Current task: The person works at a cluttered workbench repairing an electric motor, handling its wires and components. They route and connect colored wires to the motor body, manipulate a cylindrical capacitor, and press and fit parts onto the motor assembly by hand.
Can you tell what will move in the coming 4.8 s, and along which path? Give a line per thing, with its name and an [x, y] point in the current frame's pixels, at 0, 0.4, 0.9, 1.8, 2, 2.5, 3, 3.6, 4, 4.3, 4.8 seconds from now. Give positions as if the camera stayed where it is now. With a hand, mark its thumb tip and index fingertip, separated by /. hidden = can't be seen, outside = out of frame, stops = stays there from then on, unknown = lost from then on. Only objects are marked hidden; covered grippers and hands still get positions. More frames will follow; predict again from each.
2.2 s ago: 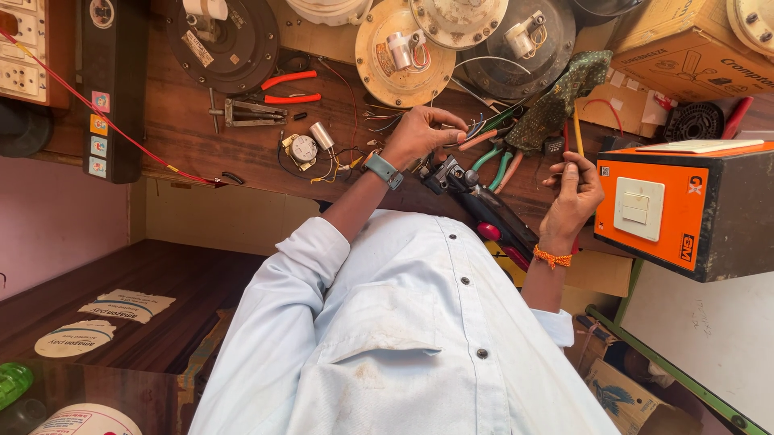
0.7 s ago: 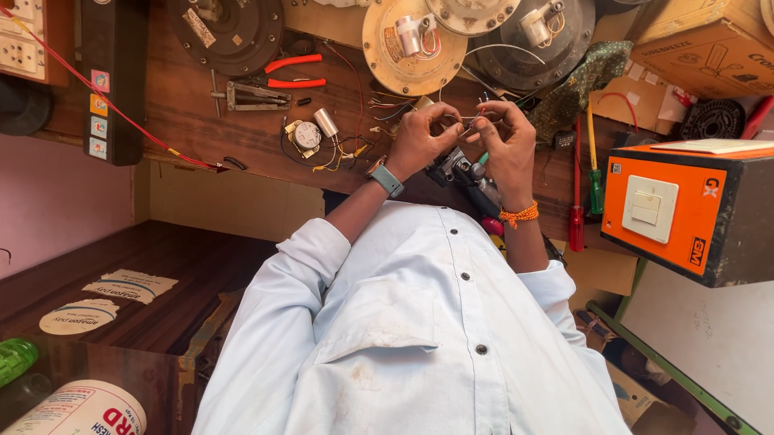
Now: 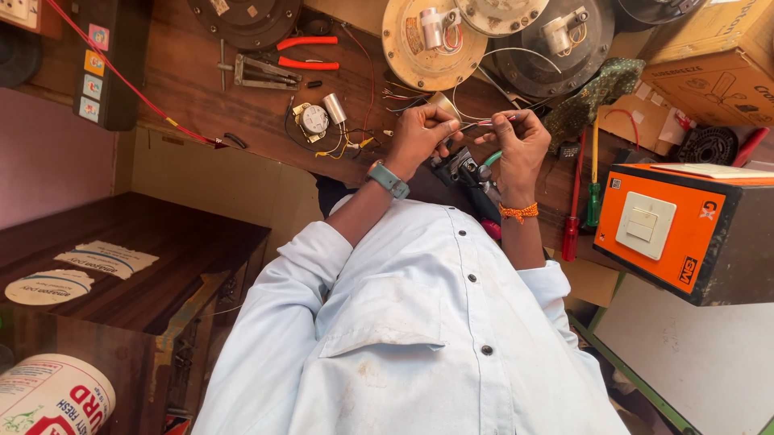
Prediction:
bundle of colored motor wires: [481, 122] [486, 121] [483, 121] [490, 118] [490, 119] [498, 117] [494, 111] [488, 107] [487, 113] [489, 116] [493, 115]
left hand: [454, 122]/[455, 125] [383, 117]/[387, 120] [392, 145]/[395, 132] [358, 83]/[360, 79] [376, 100]/[372, 79] [401, 89]/[402, 81] [429, 91]/[428, 84] [445, 116]/[447, 104] [452, 116]/[457, 99] [455, 136]/[444, 84] [359, 134]/[366, 126]
right hand: [497, 115]/[498, 118] [506, 114]/[497, 114] [496, 114]/[495, 109] [508, 115]/[498, 115] [509, 117]/[499, 117] [514, 116]/[505, 115] [511, 104]/[500, 102] [503, 93]/[491, 94] [505, 103]/[493, 102] [508, 104]/[495, 106] [515, 104]/[502, 111]

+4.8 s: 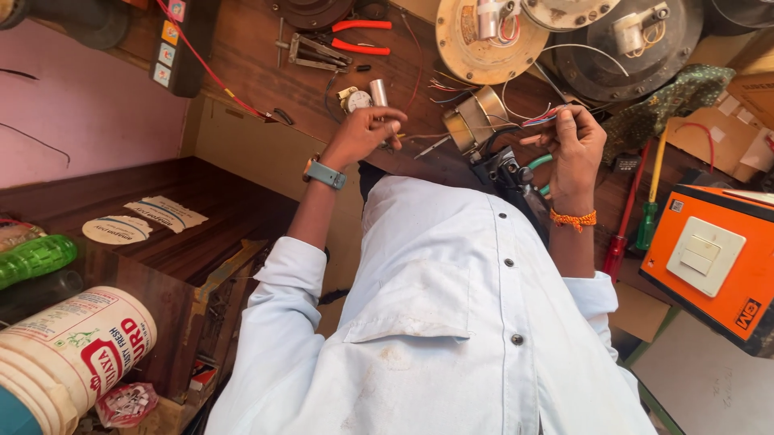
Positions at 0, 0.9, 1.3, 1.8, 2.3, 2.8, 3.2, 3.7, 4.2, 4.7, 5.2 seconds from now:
small round silver motor: [358, 101] [358, 101] [358, 101] [358, 101] [358, 101] [358, 101] [359, 107] [323, 53] [347, 43] [369, 34] [369, 34]
bundle of colored motor wires: [539, 118] [534, 123] [538, 120] [542, 125] [550, 127] [551, 124] [548, 126] [549, 125] [547, 127] [552, 123] [555, 118]
left hand: [398, 125]/[406, 118] [421, 151]/[411, 129] [425, 167]/[415, 105] [380, 120]/[378, 115] [313, 95]/[318, 92] [335, 103]/[331, 100] [367, 107]/[344, 85] [334, 53]/[304, 32] unknown
right hand: [565, 109]/[550, 115] [559, 111]/[545, 117] [560, 110]/[546, 114] [568, 116]/[556, 123] [576, 119]/[565, 125] [580, 117]/[569, 124] [575, 118]/[565, 125] [576, 117]/[565, 124] [576, 121]/[565, 128] [577, 115]/[568, 124] [580, 114]/[571, 118]

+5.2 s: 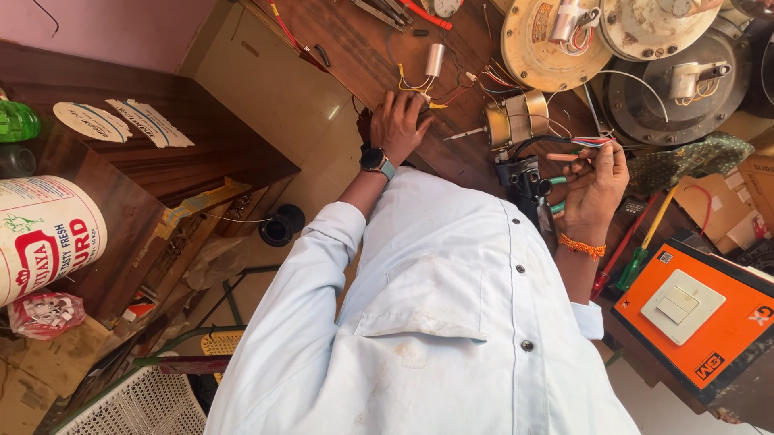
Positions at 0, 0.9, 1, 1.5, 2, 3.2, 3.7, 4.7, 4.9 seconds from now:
silver capacitor with yellow-taped leads: [434, 59] [416, 74] [407, 55] [373, 21] outside [605, 50] [723, 82] [581, 92] [567, 106]
left hand: [429, 119]/[422, 103] [387, 57]/[394, 71] [377, 50]/[388, 64] [309, 26]/[332, 20] outside [510, 101]/[539, 117] [493, 156]/[512, 153] [584, 66]/[588, 40] [575, 87]/[587, 57]
right hand: [610, 146]/[599, 148] [602, 227]/[601, 226] [594, 224]/[595, 222] [594, 195]/[591, 192] [619, 202]/[617, 197] [607, 57]/[618, 39] [747, 60]/[758, 51] [584, 71]/[594, 56] [585, 63]/[590, 51]

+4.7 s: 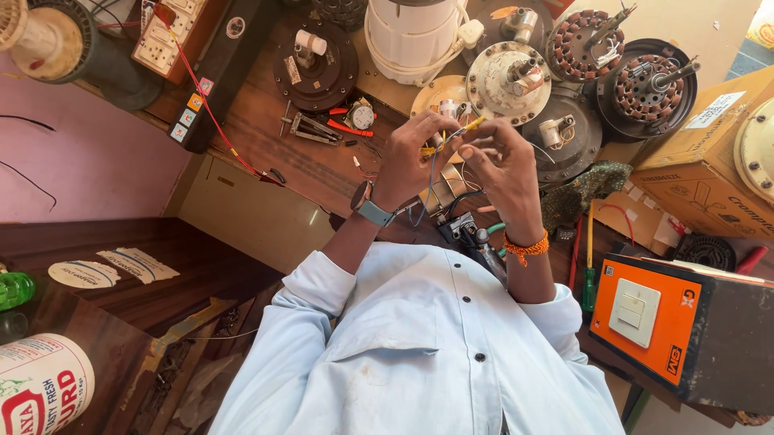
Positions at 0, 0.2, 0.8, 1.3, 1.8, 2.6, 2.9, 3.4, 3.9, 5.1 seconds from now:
silver capacitor with yellow-taped leads: [466, 160] [462, 171] [432, 194] [453, 206] [366, 175] [304, 148] stops
thin red wire with white connector: [382, 177] [382, 177] [382, 177] [382, 177] [382, 177] [382, 177] [382, 177] [382, 177] [324, 173] [361, 187]
left hand: [462, 143]/[458, 126] [462, 157]/[461, 137] [426, 151]/[428, 169] [416, 178]/[414, 180] [334, 171]/[325, 163] [296, 141]/[300, 140] [297, 135]/[285, 128] [368, 173]/[365, 169] [305, 127]/[310, 138] [356, 177]/[362, 179]
right hand: [463, 146]/[469, 135] [465, 140]/[467, 132] [480, 194]/[470, 168] [600, 176]/[591, 163] [445, 115]/[439, 114] [425, 154]/[422, 153] [457, 209]/[449, 208] [488, 208]/[481, 206] [549, 200]/[543, 197] [375, 191]/[369, 173]

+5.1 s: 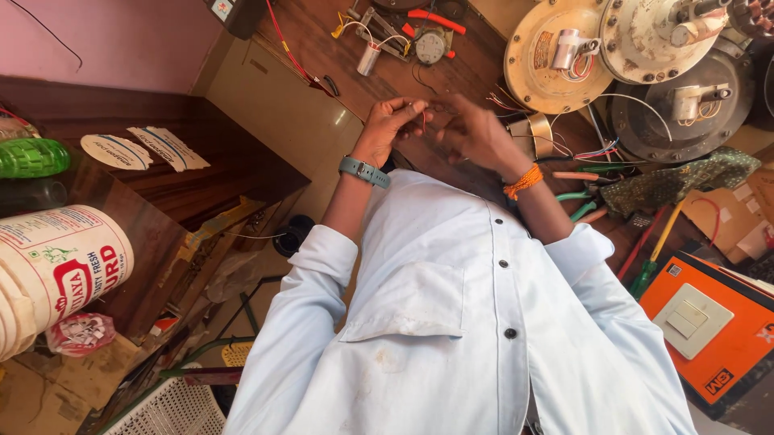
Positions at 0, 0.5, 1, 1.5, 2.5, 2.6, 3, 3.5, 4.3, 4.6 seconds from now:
thin red wire with white connector: [424, 118] [479, 73] [487, 113] [485, 130] [445, 114] [451, 121] [425, 116] [439, 112] [488, 96] [445, 89]
left hand: [421, 105]/[426, 108] [428, 83]/[439, 83] [462, 90]/[464, 90] [469, 90]/[484, 79] [387, 65]/[401, 70] [396, 77]/[412, 74] [394, 83]/[402, 59] [412, 107]/[385, 54] [452, 89]/[463, 88] [434, 93]/[448, 93]
right hand: [442, 129]/[439, 103] [497, 73]/[488, 79] [502, 124]/[503, 88] [547, 80]/[536, 74] [564, 89]/[553, 88] [571, 97]/[560, 95] [432, 139]/[434, 119] [451, 120]/[445, 142] [531, 58]/[513, 54] [543, 11]/[524, 13]

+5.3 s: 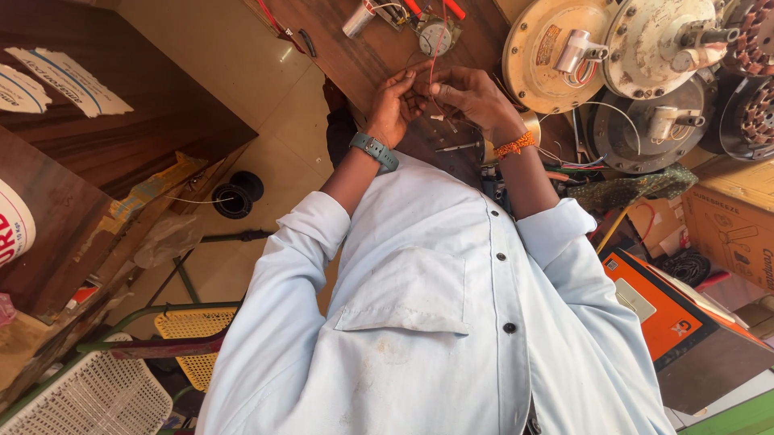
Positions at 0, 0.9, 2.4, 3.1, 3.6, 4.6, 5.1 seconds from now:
silver capacitor with yellow-taped leads: [358, 21] [358, 21] [358, 21] [358, 21] [346, 35] [316, 69] [325, 82]
thin red wire with white connector: [432, 75] [481, 34] outside outside outside outside hidden
left hand: [414, 66]/[433, 57] [444, 107]/[441, 84] [448, 128]/[448, 118] [405, 78]/[404, 74] [389, 13]/outside outside outside/[302, 4]
right hand: [433, 88]/[432, 82] [471, 63]/[470, 63] [571, 5]/[572, 13] [669, 157]/[658, 149] [681, 215]/[657, 214] [640, 226]/[624, 220] [529, 191]/[525, 183]

